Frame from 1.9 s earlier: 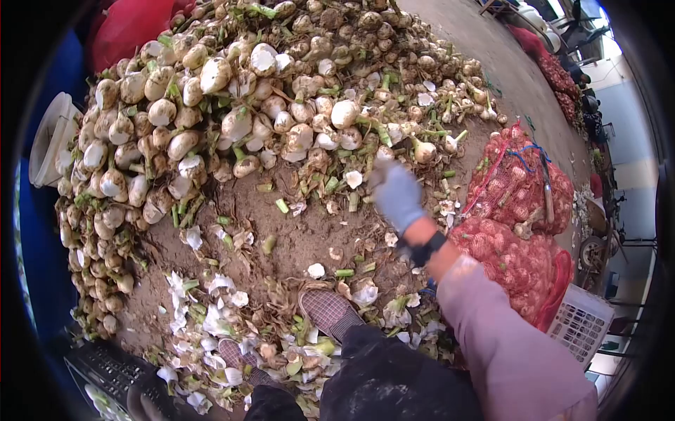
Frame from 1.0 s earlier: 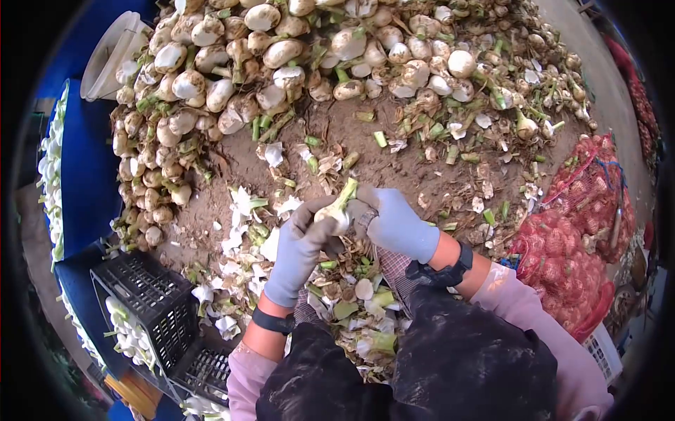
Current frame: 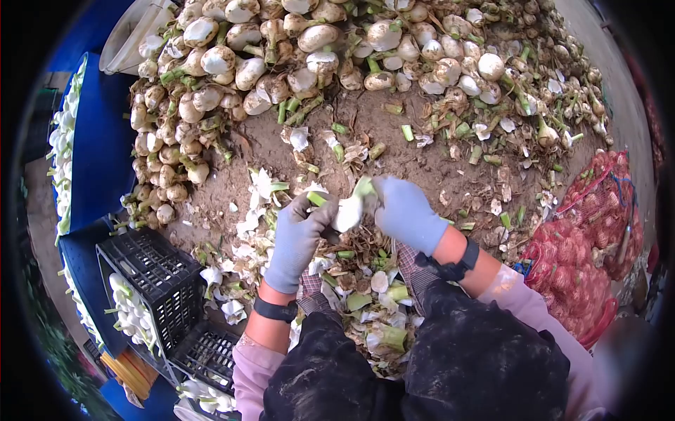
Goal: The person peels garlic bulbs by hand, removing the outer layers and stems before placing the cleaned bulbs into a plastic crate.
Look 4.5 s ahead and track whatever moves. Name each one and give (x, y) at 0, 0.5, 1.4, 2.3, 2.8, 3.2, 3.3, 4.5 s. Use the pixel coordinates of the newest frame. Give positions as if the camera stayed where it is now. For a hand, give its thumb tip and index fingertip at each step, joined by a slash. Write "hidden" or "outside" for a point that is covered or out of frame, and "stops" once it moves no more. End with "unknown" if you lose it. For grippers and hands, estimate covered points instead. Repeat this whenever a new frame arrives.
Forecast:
garlic bulb: (329, 212) (118, 283) hidden hidden hidden hidden hidden hidden
garlic bulb: hidden hidden (378, 141) (305, 210) (305, 216) (123, 291) (118, 304) hidden
garlic bulb: hidden hidden hidden (402, 106) (402, 106) (402, 106) (402, 106) (310, 219)
left hand: (335, 209)/(332, 198) (129, 287)/(132, 254) (353, 210)/(336, 184) (289, 213)/(289, 183) (318, 225)/(306, 200) (141, 295)/(130, 267) (127, 310)/(116, 278) (316, 233)/(308, 206)
right hand: (367, 209)/(367, 198) (428, 158)/(423, 138) (373, 147)/(367, 126) (334, 206)/(345, 206) (317, 226)/(306, 223) (379, 228)/(363, 216) (381, 198)/(361, 182) (322, 219)/(324, 233)

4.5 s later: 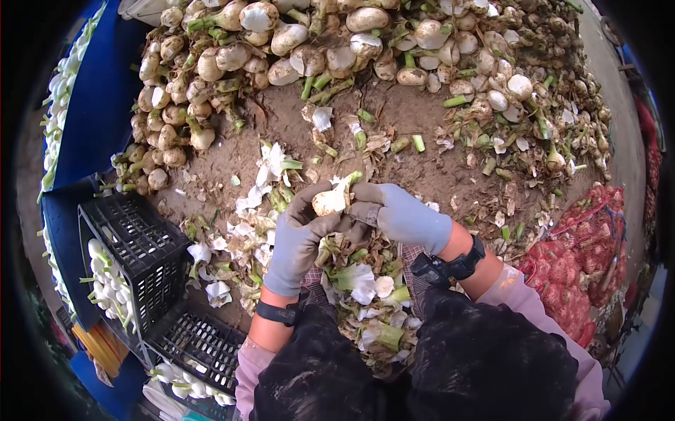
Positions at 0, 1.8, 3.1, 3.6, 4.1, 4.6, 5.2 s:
garlic bulb: (411, 76) (411, 76) (336, 206) (324, 195) (305, 214) (86, 285) hidden
left hand: (339, 218)/(329, 188) (131, 275)/(146, 217) (345, 223)/(329, 184) (331, 202)/(314, 174) (275, 194)/(309, 183) (108, 284)/(99, 253) (341, 198)/(341, 185)
right hand: (349, 204)/(346, 219) (344, 208)/(341, 166) (356, 193)/(354, 207) (349, 196)/(345, 191) (370, 274)/(367, 266) (461, 155)/(457, 130) (493, 122)/(503, 122)

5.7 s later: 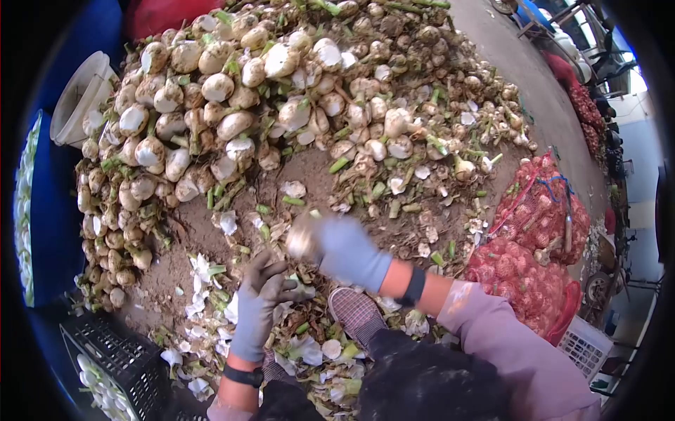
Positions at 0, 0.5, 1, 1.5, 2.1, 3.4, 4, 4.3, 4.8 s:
garlic bulb: (302, 239) (267, 293) (253, 290) (241, 307) hidden hidden hidden hidden hidden
garlic bulb: hidden hidden hidden hidden (337, 224) (249, 292) (215, 302) (234, 304) (228, 289)
left hand: (279, 276)/(280, 262) (276, 301)/(260, 278) (246, 293)/(245, 275) (217, 297)/(229, 285) (247, 297)/(234, 273) (239, 293)/(227, 275) (190, 299)/(203, 284) (212, 295)/(228, 285) (208, 294)/(229, 285)
right hand: (316, 245)/(305, 221) (275, 283)/(284, 298) (265, 290)/(267, 284) (302, 323)/(298, 312) (341, 226)/(336, 210) (269, 301)/(264, 295) (318, 337)/(297, 327) (263, 307)/(250, 295) (250, 298)/(247, 284)

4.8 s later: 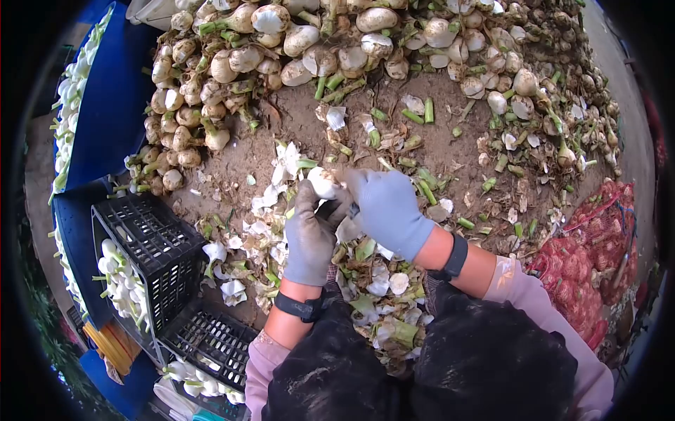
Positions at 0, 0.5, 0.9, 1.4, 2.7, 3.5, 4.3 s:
garlic bulb: (325, 183) (140, 260) hidden hidden hidden hidden hidden
garlic bulb: (497, 102) (497, 102) (458, 132) (342, 202) (101, 271) hidden hidden
garlic bulb: (525, 82) (525, 82) (525, 82) (525, 82) (525, 82) (525, 89) (369, 207)
left hand: (299, 183)/(325, 180) (162, 279)/(150, 235) (356, 191)/(342, 165) (360, 208)/(347, 179) (122, 285)/(117, 241) (365, 189)/(360, 175) (380, 230)/(364, 180)
right hand: (348, 200)/(352, 182) (445, 148)/(439, 127) (459, 133)/(449, 114) (367, 191)/(365, 203) (456, 190)/(444, 168) (516, 126)/(516, 109) (380, 191)/(383, 205)

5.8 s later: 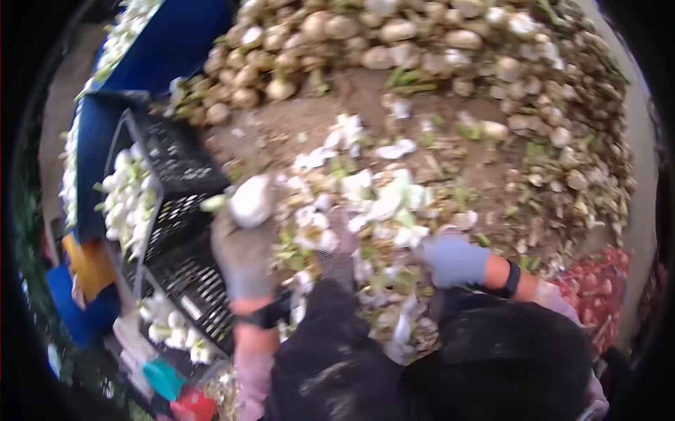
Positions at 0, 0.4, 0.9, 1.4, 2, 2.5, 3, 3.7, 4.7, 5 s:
garlic bulb: (494, 131) (498, 131) (396, 206) (381, 189) (375, 207) (318, 187) (157, 173) hidden hidden hidden
garlic bulb: hidden hidden hidden hidden hidden hidden hidden hidden (457, 182) (430, 180)
left hand: (258, 201)/(268, 186) (201, 228)/(186, 201) (401, 224)/(397, 169) (380, 180)/(390, 165) (395, 210)/(391, 195) (291, 162)/(319, 160) (169, 175)/(175, 156) (410, 306)/(416, 282) (452, 204)/(463, 156) (449, 206)/(433, 158)
right hand: (435, 279)/(423, 268) (493, 136)/(486, 124) (406, 192)/(403, 201) (408, 191)/(413, 194) (404, 226)/(399, 219) (414, 245)/(410, 212) (423, 225)/(409, 214) (440, 238)/(431, 223) (477, 164)/(463, 159) (446, 173)/(439, 191)

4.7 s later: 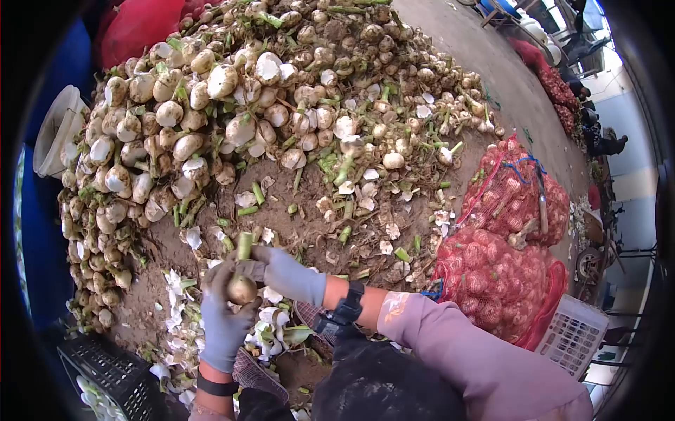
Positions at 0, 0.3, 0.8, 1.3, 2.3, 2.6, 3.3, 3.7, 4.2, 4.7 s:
garlic bulb: (242, 288) (223, 302) (213, 308) (221, 332) (207, 337) (192, 331) (212, 337) (202, 336) (170, 376) hidden
left hand: (255, 304)/(229, 266) (244, 315)/(216, 282) (208, 309)/(219, 293) (221, 322)/(217, 310) (224, 347)/(196, 316) (171, 343)/(183, 310) (183, 337)/(194, 328) (196, 329)/(196, 321) (158, 367)/(159, 360) unknown
right hand: (241, 265)/(237, 262) (230, 288)/(242, 299) (230, 303)/(228, 293) (231, 326)/(227, 318) (208, 314)/(215, 322) (218, 313)/(217, 301) (254, 305)/(245, 294) (214, 326)/(192, 319) (242, 279)/(246, 283) (304, 280)/(284, 272)

